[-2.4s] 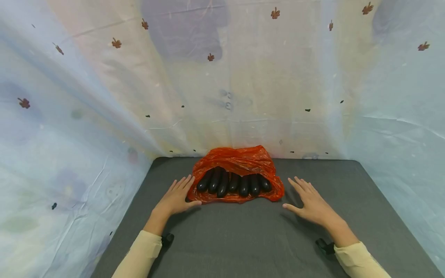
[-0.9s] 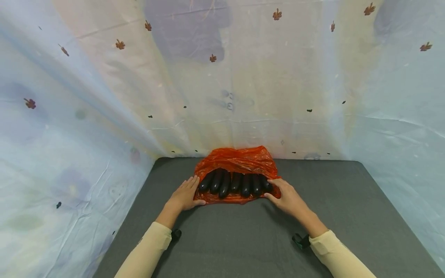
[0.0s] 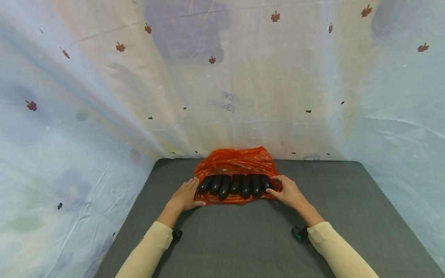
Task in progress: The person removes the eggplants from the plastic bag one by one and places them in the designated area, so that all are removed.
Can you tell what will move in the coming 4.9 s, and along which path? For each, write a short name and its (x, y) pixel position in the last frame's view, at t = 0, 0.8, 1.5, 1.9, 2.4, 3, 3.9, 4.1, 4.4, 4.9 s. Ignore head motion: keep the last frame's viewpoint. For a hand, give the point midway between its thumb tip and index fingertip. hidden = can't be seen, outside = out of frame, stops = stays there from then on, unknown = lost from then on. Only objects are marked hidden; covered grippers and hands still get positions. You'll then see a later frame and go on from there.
dark purple eggplant: (265, 183) (265, 183) (266, 183) (267, 183) (270, 184) (275, 186) (284, 190) (286, 190) (291, 185) (294, 181)
right hand: (267, 185) (265, 185) (265, 187) (267, 187) (270, 188) (277, 192) (287, 197) (290, 197) (295, 193) (297, 188)

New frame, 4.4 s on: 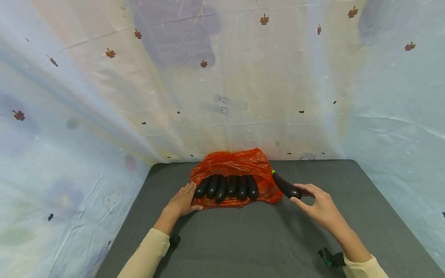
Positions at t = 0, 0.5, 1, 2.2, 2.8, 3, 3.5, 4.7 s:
right hand: (290, 194) (292, 189) (291, 188) (290, 197) (290, 197) (291, 197) (291, 192) (265, 195)

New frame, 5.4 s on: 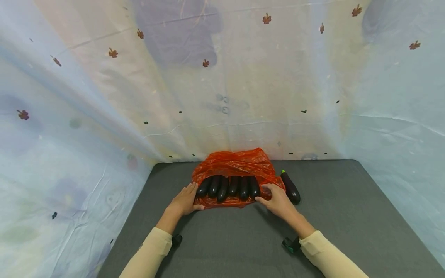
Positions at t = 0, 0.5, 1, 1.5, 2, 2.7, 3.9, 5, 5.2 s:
dark purple eggplant: (254, 188) (254, 188) (254, 187) (254, 188) (255, 188) (260, 189) (272, 191) (292, 183) (296, 181)
right hand: (256, 193) (254, 192) (253, 192) (253, 193) (255, 193) (262, 194) (279, 198) (299, 189) (303, 189)

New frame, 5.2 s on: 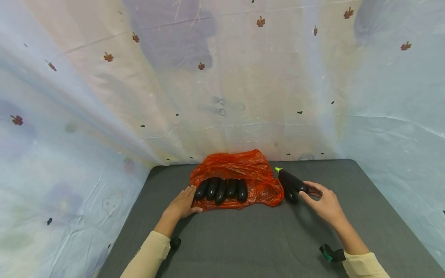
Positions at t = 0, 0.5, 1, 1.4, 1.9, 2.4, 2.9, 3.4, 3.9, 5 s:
right hand: (300, 189) (305, 187) (303, 191) (303, 194) (301, 195) (299, 196) (300, 193) (290, 190) (274, 194) (249, 198)

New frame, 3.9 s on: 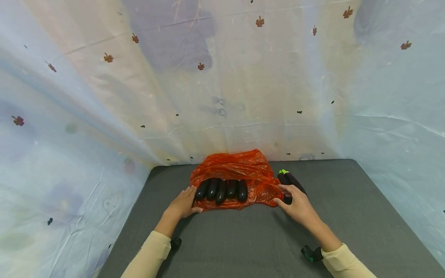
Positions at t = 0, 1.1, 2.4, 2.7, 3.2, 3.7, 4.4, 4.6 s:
dark purple eggplant: (243, 191) (243, 191) (243, 190) (243, 190) (244, 190) (247, 190) (254, 193) (256, 193)
right hand: (274, 194) (249, 198) (240, 196) (241, 196) (242, 195) (246, 196) (257, 199) (261, 199)

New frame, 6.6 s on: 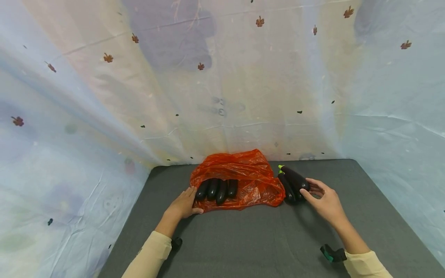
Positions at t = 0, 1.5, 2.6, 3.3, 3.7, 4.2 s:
dark purple eggplant: (296, 178) (306, 185) stops
right hand: (302, 185) (311, 192) (312, 193) (299, 190) (285, 191) (267, 194)

